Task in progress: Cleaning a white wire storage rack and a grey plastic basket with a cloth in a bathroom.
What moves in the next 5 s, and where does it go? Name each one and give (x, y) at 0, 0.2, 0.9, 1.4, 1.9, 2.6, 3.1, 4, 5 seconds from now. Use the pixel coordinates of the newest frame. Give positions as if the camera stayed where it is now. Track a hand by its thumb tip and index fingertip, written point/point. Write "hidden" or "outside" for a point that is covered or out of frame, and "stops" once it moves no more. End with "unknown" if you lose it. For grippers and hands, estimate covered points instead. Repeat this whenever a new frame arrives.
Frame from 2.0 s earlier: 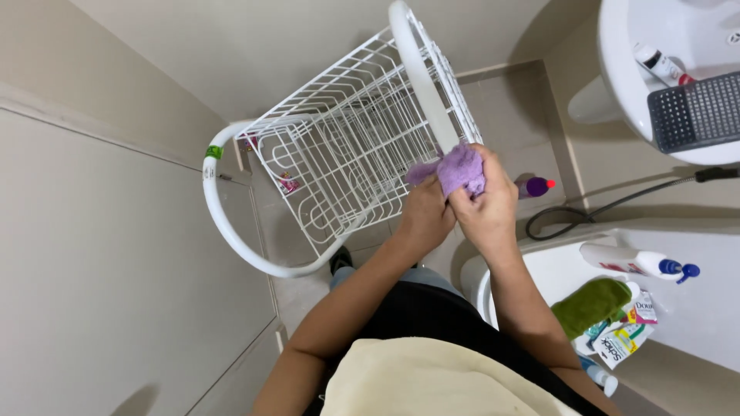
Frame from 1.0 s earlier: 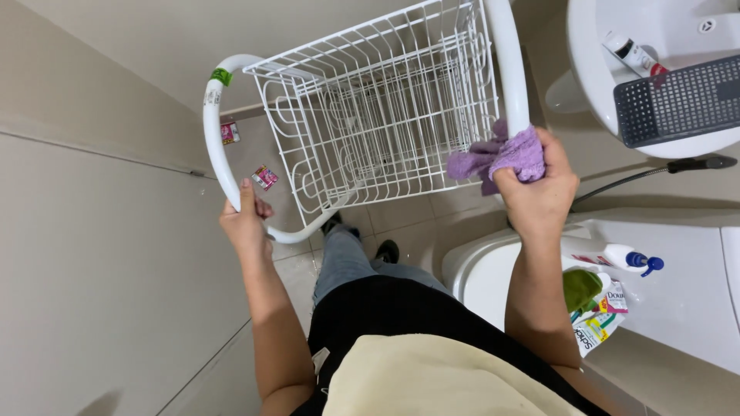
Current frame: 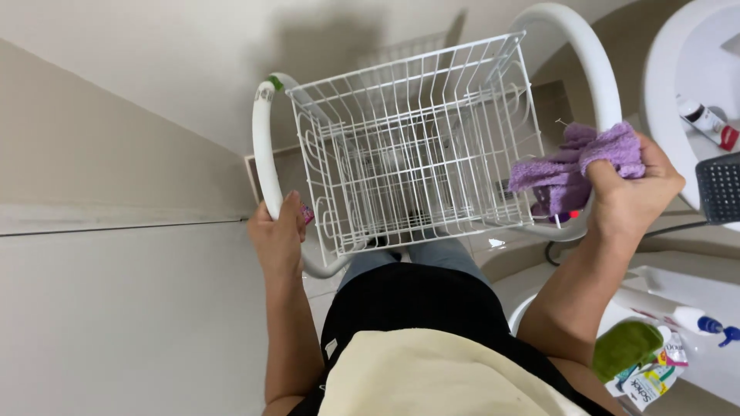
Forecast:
white wire storage rack: (414, 159) (408, 147) (429, 104) (434, 99) (429, 100) (417, 100) stops
purple cloth: (575, 165) (569, 149) (572, 92) (580, 82) (597, 71) (458, 188) (381, 225) (594, 242) (695, 213)
grey perforated plastic basket: (723, 188) (723, 188) (723, 188) (723, 188) (723, 188) (723, 188) (723, 188) (723, 188) outside
left hand: (293, 199)/(292, 209) (296, 182)/(300, 194) (329, 139)/(336, 152) (333, 130)/(340, 142) (334, 136)/(322, 120) (389, 233)/(395, 226) (381, 256)/(366, 223) (584, 265)/(571, 241) (685, 183)/(691, 147)
right hand: (598, 161)/(612, 132) (589, 141)/(602, 112) (591, 81)/(602, 53) (593, 71)/(606, 46) (600, 71)/(624, 47) (459, 189)/(465, 172) (387, 233)/(387, 205) (630, 269)/(642, 247) (717, 203)/(735, 211)

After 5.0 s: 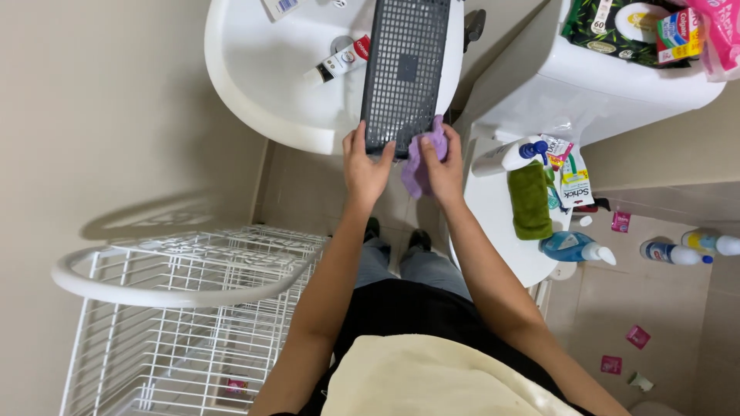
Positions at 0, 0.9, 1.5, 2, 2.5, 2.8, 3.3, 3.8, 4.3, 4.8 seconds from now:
purple cloth: (423, 157) (444, 157) (450, 182) (461, 160) (465, 105) (434, 157) (455, 178) (469, 185) (442, 206) (450, 193)
grey perforated plastic basket: (406, 69) (385, 96) (390, 107) (419, 88) (452, 132) (462, 151) (469, 178) (471, 194) (452, 156) (456, 117)
left hand: (393, 147)/(363, 123) (373, 168)/(359, 150) (369, 171)/(356, 162) (388, 155)/(385, 146) (407, 161)/(415, 155) (409, 158)/(414, 156) (430, 170)/(433, 168) (429, 171)/(419, 192) (430, 185)/(428, 198) (408, 191)/(388, 176)
right hand: (422, 139)/(439, 122) (432, 149)/(451, 124) (441, 169)/(452, 151) (445, 167)/(471, 144) (464, 115)/(474, 93) (434, 160)/(431, 138) (441, 178)/(433, 153) (457, 174)/(456, 165) (437, 222)/(431, 188) (427, 192)/(419, 189)

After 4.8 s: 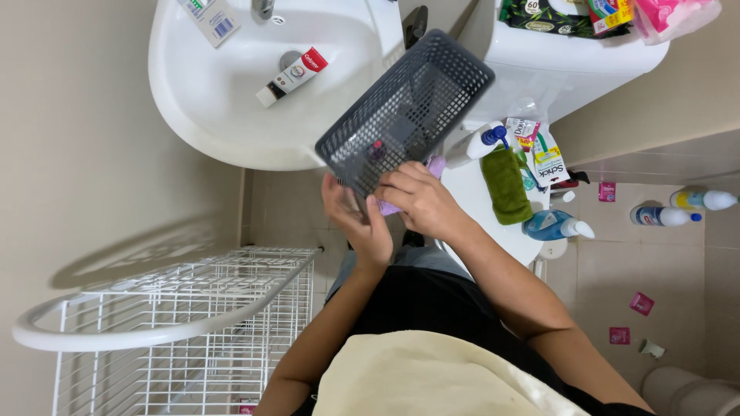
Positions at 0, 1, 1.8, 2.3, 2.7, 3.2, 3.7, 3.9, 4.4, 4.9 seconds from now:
purple cloth: (407, 194) (399, 176) (366, 145) (380, 177) (374, 125) (372, 160) (372, 147) (359, 111) (375, 113) (364, 122)
grey perforated plastic basket: (405, 118) (381, 93) (379, 84) (378, 77) (382, 76) (373, 81) (367, 90) (364, 90) (386, 84) (350, 87)
left hand: (367, 198)/(344, 186) (371, 183)/(374, 175) (371, 180)/(367, 169) (364, 171)/(361, 140) (383, 174)/(370, 145) (380, 170)/(348, 129) (390, 182)/(352, 143) (388, 182)/(350, 143) (386, 179)/(375, 146) (386, 180)/(367, 130)
right hand: (384, 197)/(376, 195) (406, 180)/(389, 165) (373, 164)/(359, 136) (363, 152)/(360, 152) (378, 124)/(377, 101) (364, 154)/(352, 148) (367, 135)/(364, 123) (364, 144)/(359, 105) (367, 147)/(362, 125) (373, 154)/(372, 149)

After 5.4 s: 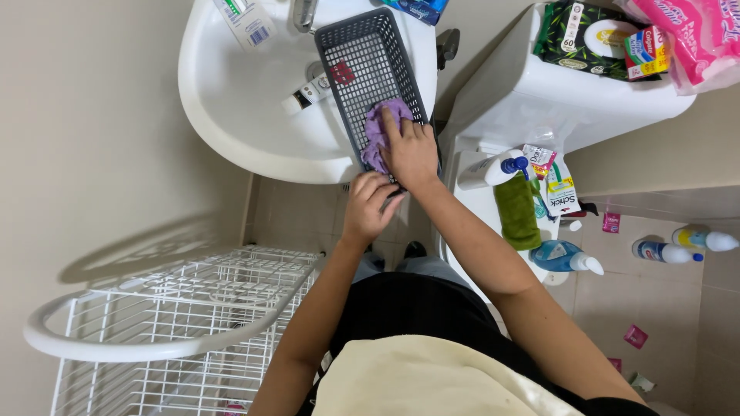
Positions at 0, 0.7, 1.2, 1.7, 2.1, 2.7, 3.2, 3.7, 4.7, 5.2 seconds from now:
purple cloth: (384, 129) (370, 157) (374, 150) (399, 147) (401, 152) (441, 153) (366, 161) (414, 138) (364, 154) (339, 156)
grey perforated plastic basket: (375, 98) (390, 105) (407, 121) (429, 133) (420, 135) (410, 145) (406, 143) (410, 148) (405, 151) (399, 148)
left hand: (401, 194)/(395, 183) (361, 169)/(349, 146) (372, 189)/(366, 169) (406, 218)/(397, 196) (374, 176)/(382, 155) (373, 190)/(381, 182) (368, 192)/(376, 189) (369, 187)/(379, 188) (362, 185)/(370, 188) (356, 181)/(362, 184)
right hand: (383, 144)/(386, 110) (373, 170)/(363, 165) (372, 156)/(383, 137) (393, 148)/(406, 115) (396, 181)/(383, 163) (455, 148)/(459, 134) (378, 175)/(359, 157) (394, 163)/(412, 135) (376, 174)/(366, 147) (359, 163)/(340, 155)

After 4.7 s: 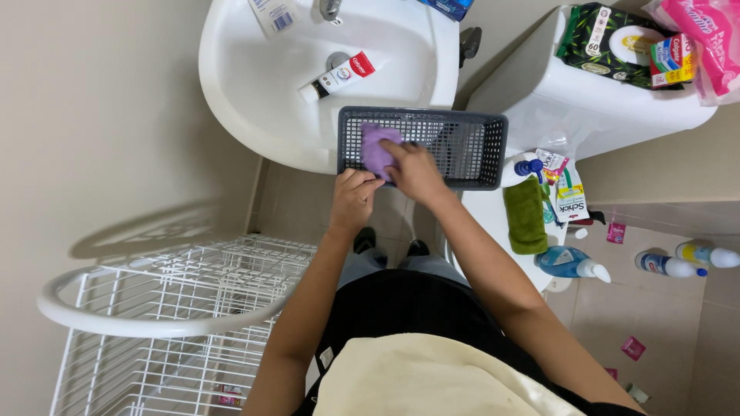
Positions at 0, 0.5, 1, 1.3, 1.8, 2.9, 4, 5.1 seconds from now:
purple cloth: (379, 149) (354, 149) (387, 161) (437, 134) (359, 149) (364, 144) (439, 143) (427, 136)
left hand: (377, 179)/(385, 183) (372, 176)/(378, 179) (377, 184)/(378, 166) (384, 186)/(384, 185) (382, 187)/(377, 190) (391, 195)/(382, 194) (392, 193)/(395, 187) (387, 192)/(389, 184)
right hand: (390, 170)/(382, 143) (373, 158)/(355, 149) (409, 168)/(394, 159) (457, 146)/(459, 127) (372, 162)/(358, 146) (373, 153)/(379, 132) (434, 159)/(448, 137) (427, 148)/(431, 125)

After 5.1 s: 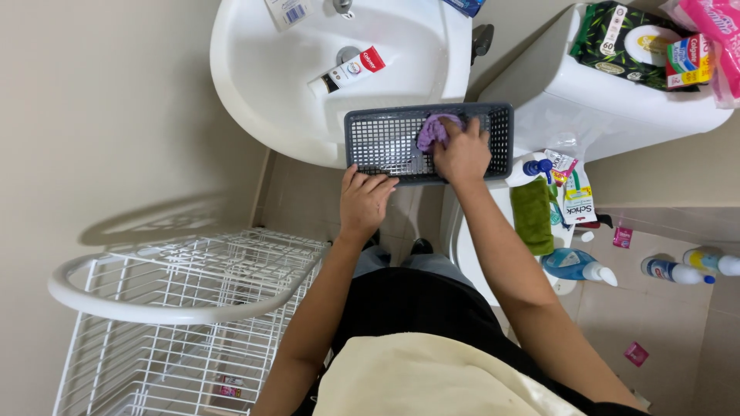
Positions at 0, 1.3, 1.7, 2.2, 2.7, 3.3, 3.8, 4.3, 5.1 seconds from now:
purple cloth: (436, 132) (410, 127) (387, 127) (374, 135) (373, 161) (390, 173) (404, 154) (411, 139) (414, 141)
grey perforated plastic basket: (429, 143) (436, 119) (436, 115) (432, 112) (428, 106) (431, 107) (429, 94) (438, 114) (433, 99)
left hand: (395, 187)/(397, 178) (402, 206)/(384, 187) (400, 202)/(383, 187) (401, 200)/(381, 177) (398, 195)/(389, 154) (405, 202)/(402, 156) (405, 193)/(401, 158) (388, 185)/(393, 170) (406, 190)/(393, 181)
right hand: (436, 144)/(441, 121) (418, 127)/(418, 108) (383, 142)/(375, 122) (375, 129)/(383, 110) (378, 165)/(368, 153) (401, 183)/(394, 173) (418, 165)/(406, 159) (416, 161)/(406, 143) (430, 146)/(422, 147)

